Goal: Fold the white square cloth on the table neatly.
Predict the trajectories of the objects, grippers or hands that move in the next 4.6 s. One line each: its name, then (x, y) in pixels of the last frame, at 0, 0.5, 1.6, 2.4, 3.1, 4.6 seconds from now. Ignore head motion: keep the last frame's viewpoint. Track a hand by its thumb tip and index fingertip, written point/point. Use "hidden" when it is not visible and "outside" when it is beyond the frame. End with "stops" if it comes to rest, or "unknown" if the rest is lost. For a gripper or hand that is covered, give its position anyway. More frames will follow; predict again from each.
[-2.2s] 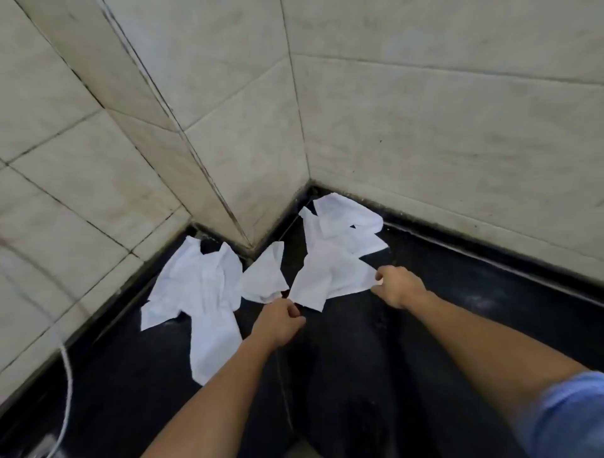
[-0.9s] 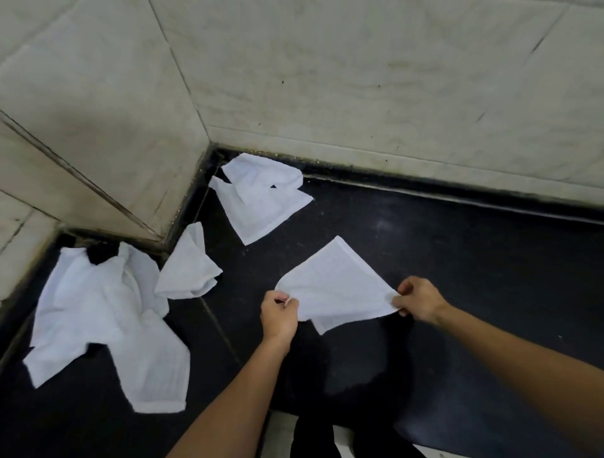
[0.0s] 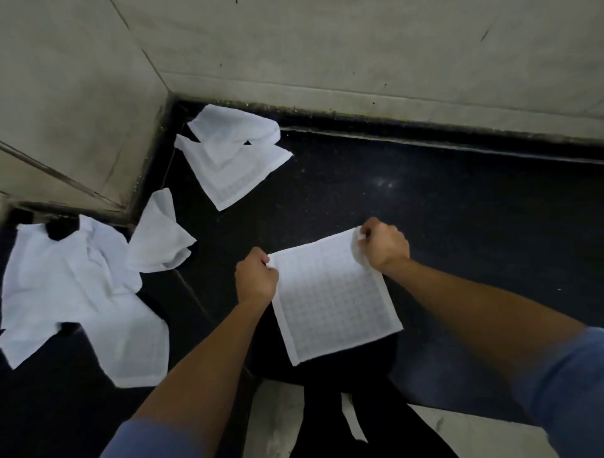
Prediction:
white square cloth: (330, 296) (328, 285) (347, 322) (341, 302) (341, 303) (307, 313)
left hand: (265, 271)/(268, 263) (311, 334)/(312, 335) (302, 378)/(309, 377) (279, 300)/(278, 299) (293, 347)/(292, 341) (249, 352)/(239, 335)
right hand: (365, 235)/(366, 231) (381, 304)/(380, 302) (411, 343)/(415, 344) (378, 261)/(384, 258) (400, 290)/(401, 287) (290, 316)/(295, 310)

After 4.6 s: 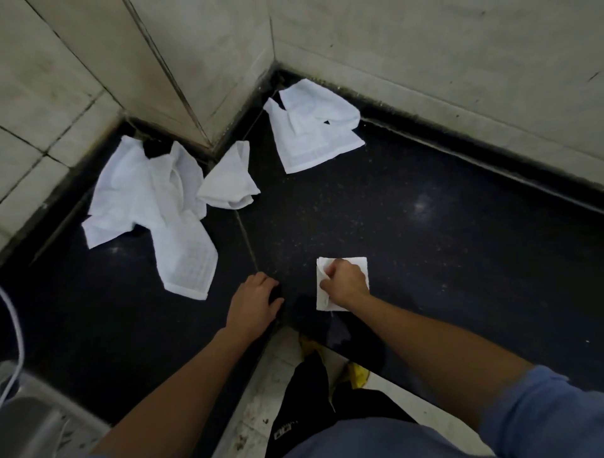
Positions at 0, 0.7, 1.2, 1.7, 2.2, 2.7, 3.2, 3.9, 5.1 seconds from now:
white square cloth: (340, 283) (345, 284) (342, 283) (346, 292) (504, 348) outside outside hidden outside
left hand: (283, 297)/(277, 282) (322, 295)/(314, 294) (320, 287)/(326, 262) (283, 271)/(284, 260) (413, 279)/(415, 263) outside outside outside outside
right hand: (325, 281)/(329, 278) (368, 261)/(367, 254) (354, 292)/(357, 279) (343, 277)/(347, 273) (499, 322)/(501, 316) outside outside unknown

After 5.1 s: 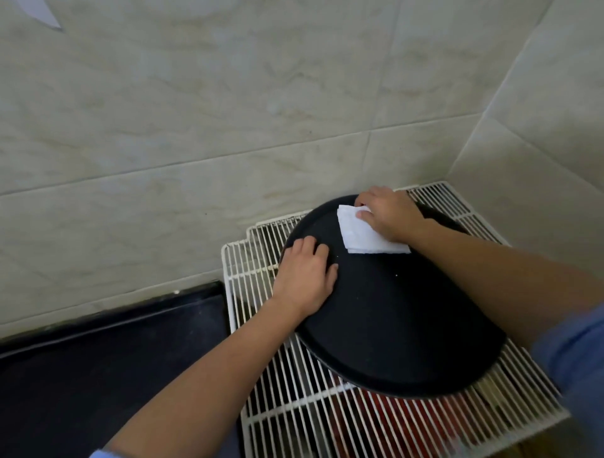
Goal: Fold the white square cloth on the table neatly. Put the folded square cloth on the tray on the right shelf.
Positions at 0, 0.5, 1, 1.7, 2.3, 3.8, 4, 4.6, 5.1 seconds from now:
white square cloth: (366, 232) (370, 233) (391, 266) hidden hidden hidden hidden hidden hidden
left hand: (335, 263)/(323, 252) (321, 261)/(314, 248) (104, 453)/(102, 446) unknown
right hand: (360, 210)/(362, 206) (362, 202)/(363, 194) (184, 333)/(188, 313) unknown

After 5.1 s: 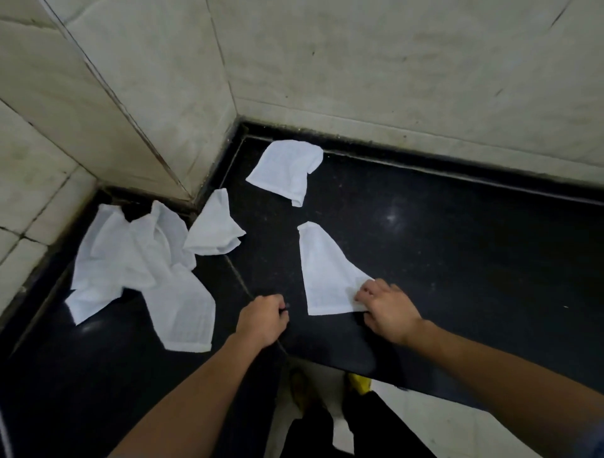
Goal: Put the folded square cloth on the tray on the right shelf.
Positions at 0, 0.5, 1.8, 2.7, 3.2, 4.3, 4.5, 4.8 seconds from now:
white square cloth: (329, 276) (333, 268) (363, 274) (360, 272) (369, 298) (359, 278) (361, 281) (362, 282)
left hand: (287, 307)/(285, 306) (282, 300)/(279, 303) (323, 247)/(311, 238) (352, 319)/(342, 302) (334, 346)/(338, 346) (332, 293)/(328, 296) (319, 305)/(313, 311) (319, 301)/(317, 283)
right hand: (367, 311)/(357, 297) (352, 294)/(349, 296) (396, 236)/(395, 228) (410, 300)/(409, 301) (428, 322)/(424, 321) (396, 286)/(393, 288) (415, 292)/(412, 293) (405, 270)/(410, 262)

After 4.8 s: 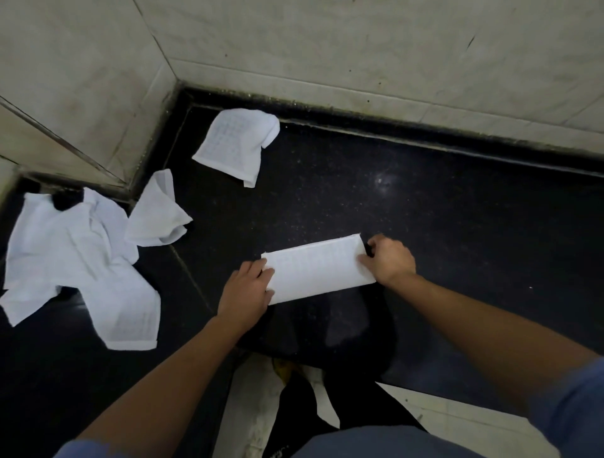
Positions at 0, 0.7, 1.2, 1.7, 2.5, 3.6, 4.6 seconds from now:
white square cloth: (317, 269) (289, 276) (279, 277) (286, 274) (286, 277) (530, 377) outside
left hand: (270, 291)/(269, 272) (240, 290)/(242, 280) (211, 315)/(213, 304) (271, 290)/(266, 257) (236, 304)/(235, 284) (404, 310)/(405, 294) outside
right hand: (362, 255)/(370, 246) (302, 262)/(305, 255) (263, 281)/(267, 280) (307, 252)/(301, 248) (284, 264)/(284, 240) (528, 355)/(531, 346) outside

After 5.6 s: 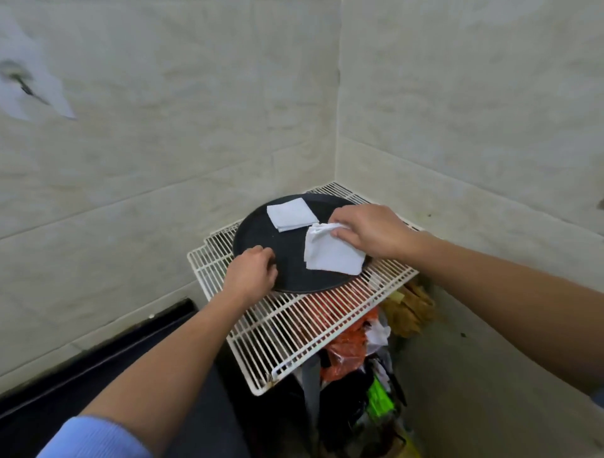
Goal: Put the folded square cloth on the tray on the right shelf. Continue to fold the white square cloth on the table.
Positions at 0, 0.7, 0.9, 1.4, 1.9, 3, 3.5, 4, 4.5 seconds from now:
white square cloth: (333, 249) (290, 203) (290, 209) (287, 209) (293, 206) hidden hidden hidden hidden
left hand: (276, 263)/(274, 259) (273, 250)/(268, 248) (272, 252)/(267, 251) (273, 250)/(267, 251) (173, 308)/(168, 306) unknown
right hand: (331, 228)/(329, 226) (284, 189)/(283, 189) (281, 197)/(281, 196) (278, 215)/(274, 204) (206, 232)/(207, 225) unknown

